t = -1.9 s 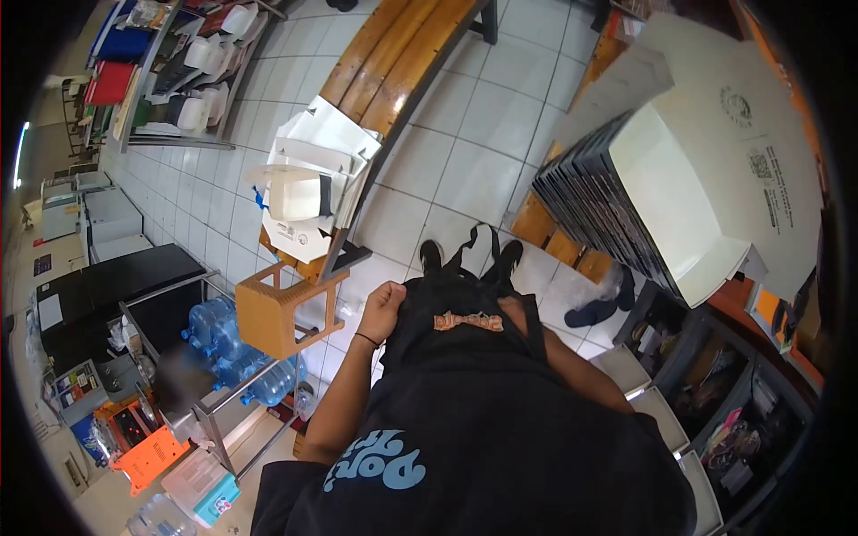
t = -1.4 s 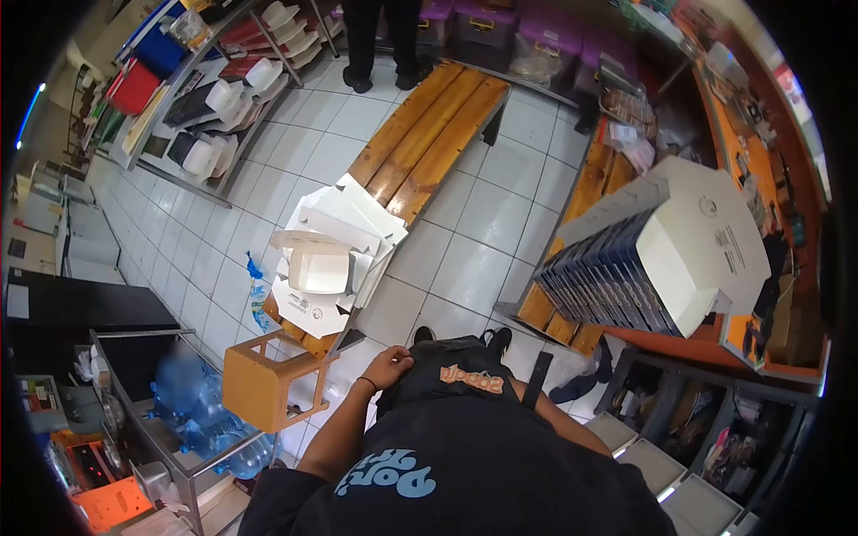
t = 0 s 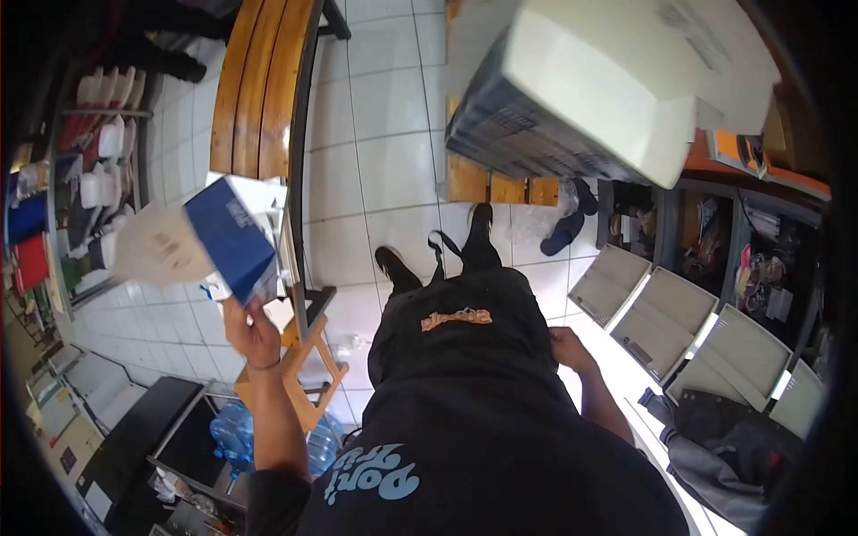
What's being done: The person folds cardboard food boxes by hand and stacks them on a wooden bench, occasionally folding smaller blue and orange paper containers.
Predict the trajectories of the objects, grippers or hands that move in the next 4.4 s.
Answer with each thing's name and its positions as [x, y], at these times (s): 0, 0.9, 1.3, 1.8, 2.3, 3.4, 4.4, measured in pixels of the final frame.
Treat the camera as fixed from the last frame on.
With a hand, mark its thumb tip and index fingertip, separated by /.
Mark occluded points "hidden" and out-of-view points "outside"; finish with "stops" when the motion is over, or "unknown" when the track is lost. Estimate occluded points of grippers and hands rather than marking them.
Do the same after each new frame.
blue and white cardboard food box: [208, 241] [635, 39] [633, 60] [611, 43] [596, 25] [592, 35] [640, 12]
blue and white cardboard food box: [261, 303] [261, 303] [261, 303] [261, 303] [261, 303] [261, 303] [233, 263]
left hand: [250, 297]/[248, 290] [648, 130]/[665, 127] [647, 142]/[658, 135] [722, 130]/[698, 118] [700, 96]/[675, 93] [699, 191]/[672, 177] [279, 269]/[251, 259]
right hand: [538, 339]/[533, 340] [694, 133]/[689, 102] [685, 167]/[687, 113] [676, 156]/[692, 101] [693, 109]/[683, 99] [688, 156]/[687, 151] [600, 157]/[651, 95]

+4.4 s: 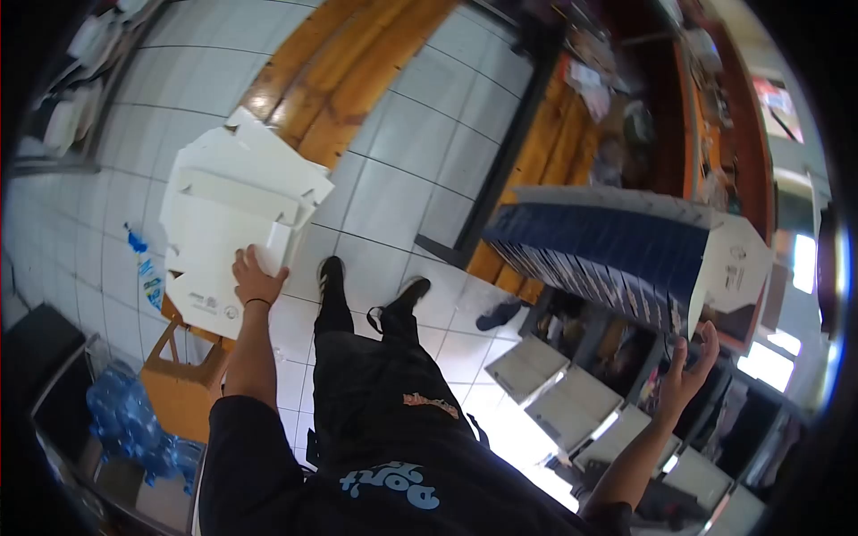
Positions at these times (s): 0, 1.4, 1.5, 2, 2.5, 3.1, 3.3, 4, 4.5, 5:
blue and white cardboard food box: [228, 241] [307, 447] [325, 461] [382, 421] [384, 430] [382, 471] [390, 472] [436, 490] [440, 479] [479, 446]
left hand: [283, 273]/[249, 245] [373, 476]/[392, 448] [369, 465]/[387, 428] [384, 435]/[389, 413] [354, 408]/[345, 374] [374, 450]/[357, 420] [375, 455]/[359, 426] [374, 447]/[406, 438] [402, 426]/[400, 411] [411, 424]/[394, 411]
right hand: [685, 341]/[709, 326] [400, 426]/[397, 418] [406, 438]/[394, 424] [408, 418]/[396, 393] [512, 394]/[495, 358] [449, 429]/[474, 411] [426, 419]/[442, 395] [422, 461]/[417, 442] [428, 428]/[425, 429] [461, 428]/[453, 407]

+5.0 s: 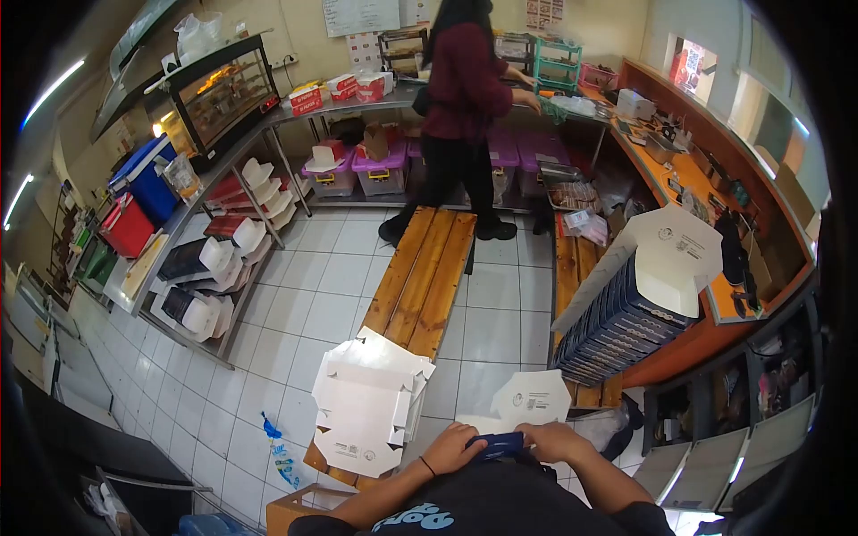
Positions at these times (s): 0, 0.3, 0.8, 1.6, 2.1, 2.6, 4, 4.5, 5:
blue and white cardboard food box: [515, 425] [494, 428] [500, 421] [689, 272] [661, 266] [657, 274] [676, 253] stops
left hand: [484, 444]/[475, 443] [468, 433]/[465, 441] [477, 437]/[472, 445] [694, 315]/[696, 309] [662, 299]/[665, 294] [689, 309]/[679, 300] [453, 422]/[437, 416] [403, 414]/[380, 404] [373, 412]/[375, 414]
right hand: [526, 452]/[518, 440] [541, 415]/[546, 398] [505, 421]/[514, 402] [702, 300]/[700, 289] [694, 315]/[689, 299] [687, 321]/[685, 294] [660, 305]/[662, 280] [600, 289]/[612, 270] [549, 328]/[557, 306]

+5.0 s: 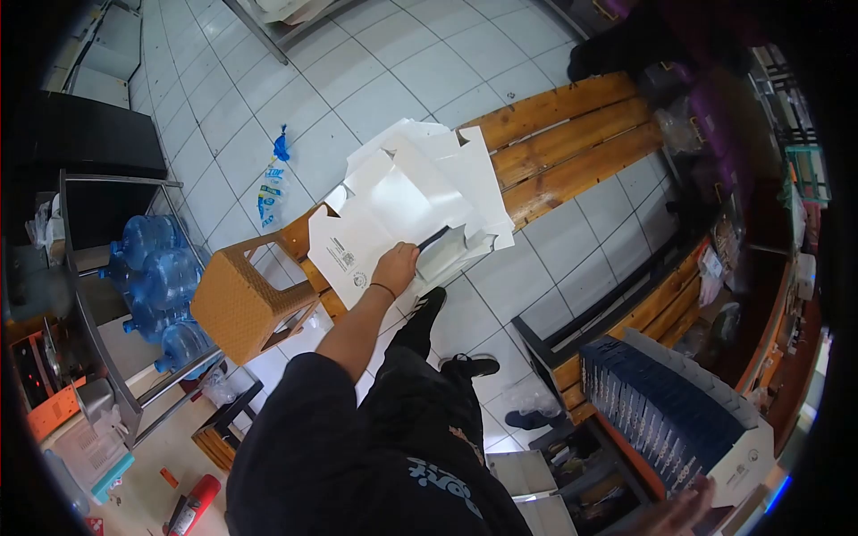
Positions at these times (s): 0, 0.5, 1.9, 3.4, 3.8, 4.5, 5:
blue and white cardboard food box: [406, 214] [451, 364] [487, 403] [549, 406] [514, 428] [528, 433] [510, 405]
left hand: [416, 251]/[415, 251] [456, 468]/[468, 447] [457, 432]/[458, 408] [505, 379]/[502, 310] [470, 464]/[486, 463] [519, 463]/[526, 450] [506, 432]/[488, 429]
right hand: [686, 494]/[707, 485] [499, 442]/[497, 433] [510, 465]/[523, 435] [519, 511]/[516, 503] [509, 484]/[497, 476] [514, 478]/[503, 473] [540, 472]/[553, 451]

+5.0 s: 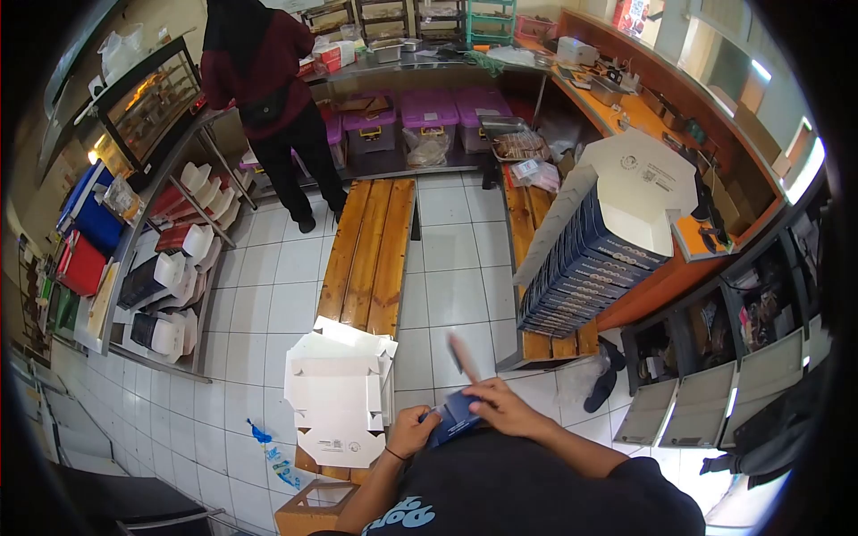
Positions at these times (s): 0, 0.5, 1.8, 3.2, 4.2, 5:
blue and white cardboard food box: [459, 405] [483, 383] [633, 198] [618, 195] [623, 197] [631, 184]
left hand: [440, 415]/[436, 425] [483, 405]/[474, 409] [642, 244]/[647, 239] [667, 211]/[654, 214] [506, 227]/[491, 220] [373, 404]/[356, 391]
right hand: [475, 407]/[469, 390] [497, 399]/[487, 381] [663, 247]/[659, 232] [668, 220]/[663, 220] [667, 218]/[663, 209] [664, 248]/[671, 228]

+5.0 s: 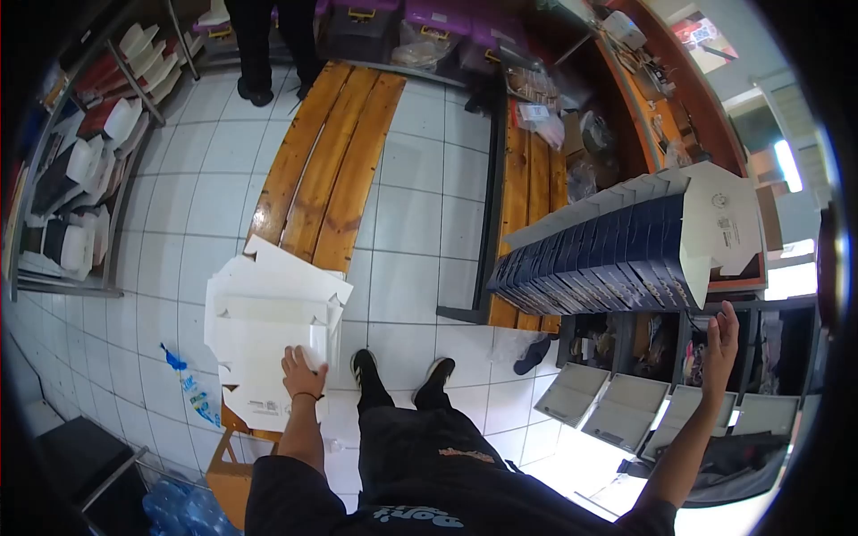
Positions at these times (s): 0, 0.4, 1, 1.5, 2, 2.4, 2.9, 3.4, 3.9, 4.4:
blue and white cardboard food box: [272, 348] [274, 360] [274, 371] [290, 398] outside [473, 523] [531, 497] [524, 481] [564, 485] [543, 484]
left hand: [320, 368]/[298, 350] [327, 378]/[314, 367] [303, 387]/[302, 383] [282, 382]/[280, 384] [391, 481]/[401, 474] [426, 478]/[398, 448] [467, 479]/[467, 461] [440, 459]/[430, 447] [466, 460]/[448, 468] [411, 456]/[425, 431]
right hand: [715, 322]/[723, 303] [704, 362]/[714, 344] [557, 525]/[545, 523] [562, 521]/[549, 517] [451, 470]/[448, 455] [475, 486]/[465, 477] [481, 477]/[452, 464] [522, 465]/[499, 451] [519, 467]/[523, 456] [553, 447]/[597, 393]

